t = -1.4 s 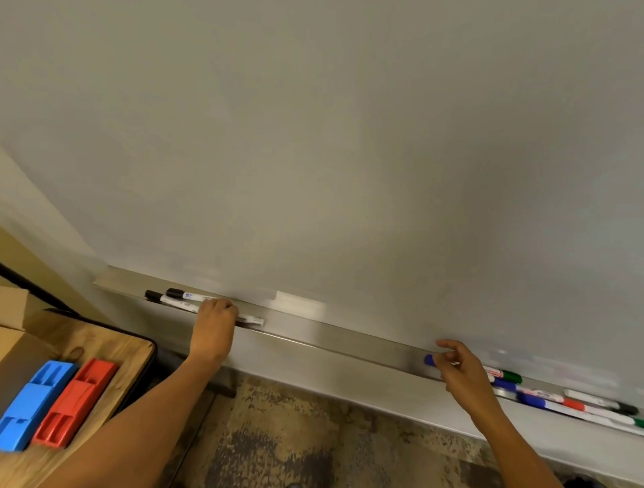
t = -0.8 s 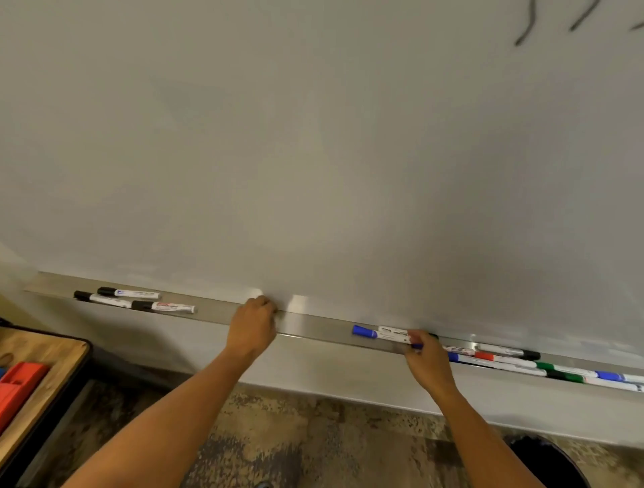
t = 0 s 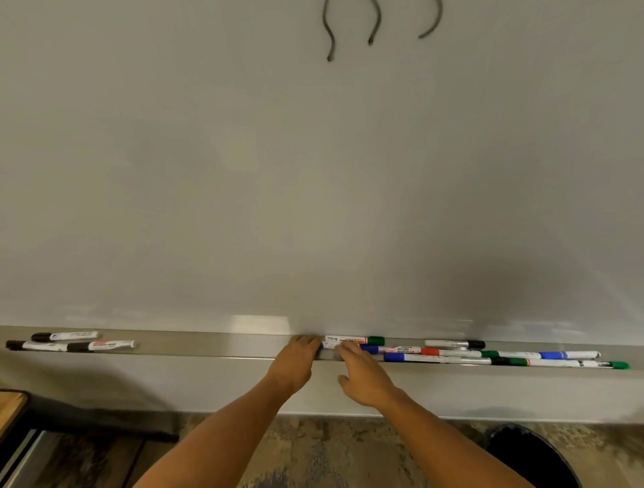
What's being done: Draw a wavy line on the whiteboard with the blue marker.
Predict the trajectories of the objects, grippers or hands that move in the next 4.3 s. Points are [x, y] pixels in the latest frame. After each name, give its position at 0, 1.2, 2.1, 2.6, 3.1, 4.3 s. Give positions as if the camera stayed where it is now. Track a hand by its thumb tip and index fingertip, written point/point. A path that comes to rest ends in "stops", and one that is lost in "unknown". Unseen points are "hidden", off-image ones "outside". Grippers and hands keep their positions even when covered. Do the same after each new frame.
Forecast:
blue marker with white barrel: [328, 345] [334, 330] [321, 305] [404, 261] [409, 166] outside
left hand: [309, 356]/[320, 342] [318, 324]/[321, 319] [298, 297]/[303, 294] [204, 226]/[210, 231] [213, 86]/[194, 110] outside
right hand: [338, 377]/[334, 350] [329, 339]/[326, 322] [297, 309]/[306, 300] [390, 255]/[374, 274] [387, 150]/[381, 61] outside

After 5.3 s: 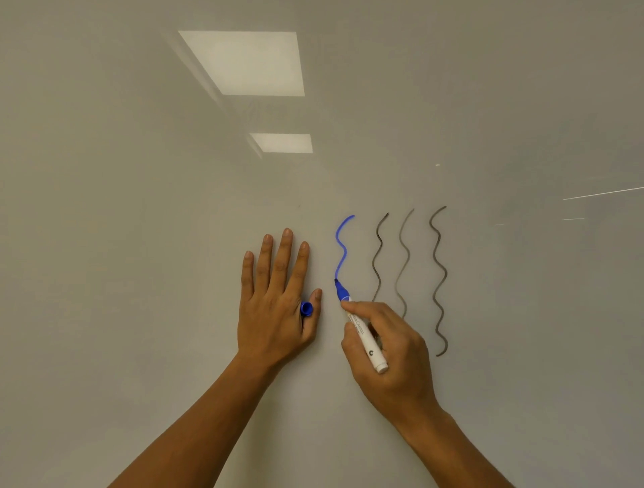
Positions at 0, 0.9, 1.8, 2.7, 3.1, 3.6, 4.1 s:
blue marker with white barrel: [361, 327] [366, 440] outside outside outside outside outside
left hand: [315, 288]/[298, 243] [313, 290]/[295, 245] [292, 396]/[289, 373] outside outside outside outside
right hand: [353, 328]/[349, 304] [351, 438]/[350, 408] outside outside outside outside outside

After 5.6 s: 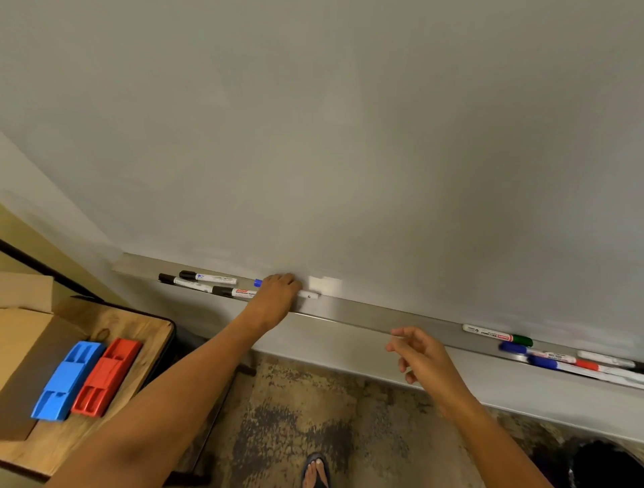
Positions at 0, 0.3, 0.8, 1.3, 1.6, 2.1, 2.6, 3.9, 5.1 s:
blue marker with white barrel: [288, 290] [272, 290] [268, 294] stops
blue marker with black label: [563, 366] [563, 366] [563, 366] [563, 366] [563, 366] [563, 366] [545, 364] [569, 435] outside
left hand: [283, 297]/[298, 288] [266, 302]/[280, 291] [278, 308]/[290, 298] [383, 327]/[384, 320] [450, 345]/[448, 337] [489, 383]/[485, 373] [512, 403]/[507, 393] [572, 437]/[552, 421] outside
right hand: [395, 344]/[390, 337] [402, 357]/[397, 351] [406, 351]/[401, 345] [469, 364]/[464, 357] [525, 368]/[520, 358] [562, 379]/[561, 361] [545, 372]/[543, 361] [577, 444]/[544, 415] outside

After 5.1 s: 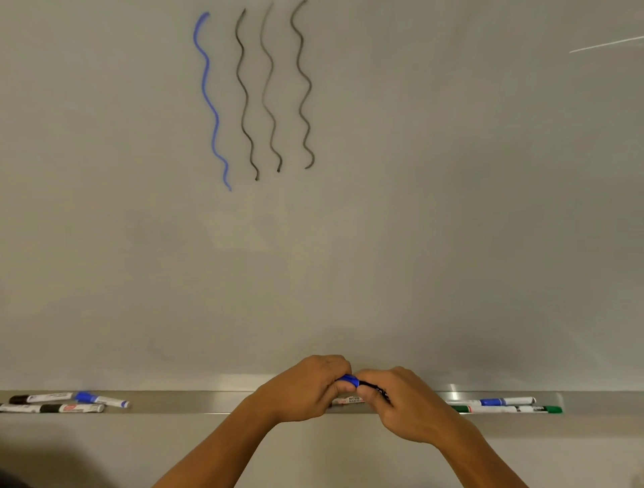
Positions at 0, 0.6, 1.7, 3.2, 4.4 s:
blue marker with black label: [370, 387] [421, 353] [465, 246] [472, 108] [454, 205]
left hand: [352, 378]/[343, 383] [332, 340]/[315, 345] [416, 144]/[396, 86] stops
right hand: [358, 386]/[356, 398] [408, 346]/[394, 324] [458, 239]/[447, 210] [459, 103]/[462, 88] [443, 197]/[442, 189]

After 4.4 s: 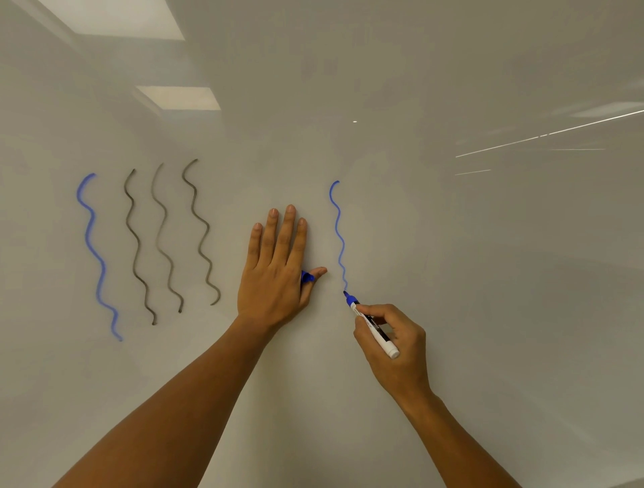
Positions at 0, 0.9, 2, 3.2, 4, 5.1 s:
blue marker with black label: [371, 325] [393, 372] outside outside outside outside
left hand: [321, 264]/[296, 217] [318, 305]/[304, 261] [268, 453]/[267, 471] outside outside outside
right hand: [359, 319]/[358, 309] [376, 364]/[372, 357] outside outside outside outside

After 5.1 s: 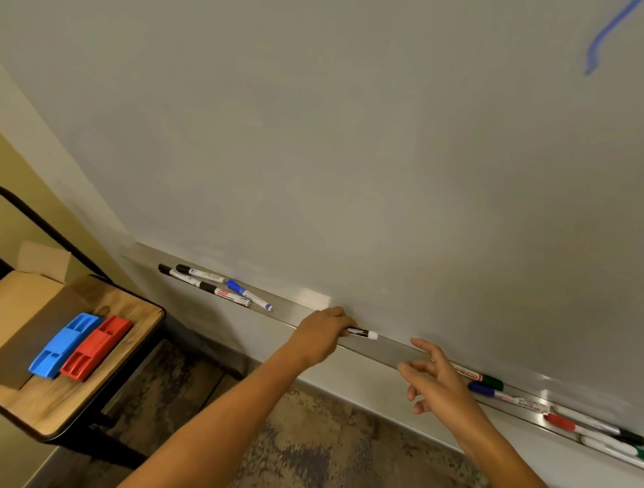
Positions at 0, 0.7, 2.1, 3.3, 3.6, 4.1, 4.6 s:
blue marker with black label: [348, 330] [295, 317] [290, 318] [290, 318] [290, 318] [290, 318] hidden
dark blue marker with red-printed label: [506, 397] [506, 397] [498, 400] outside outside outside outside
left hand: [342, 328]/[352, 324] [285, 321]/[301, 307] [493, 458]/[494, 451] outside/[520, 477] outside/[539, 475] [544, 352]/[488, 345] outside
right hand: [399, 367]/[408, 339] [444, 356]/[458, 336] [519, 434]/[515, 419] outside/[523, 480] outside outside outside

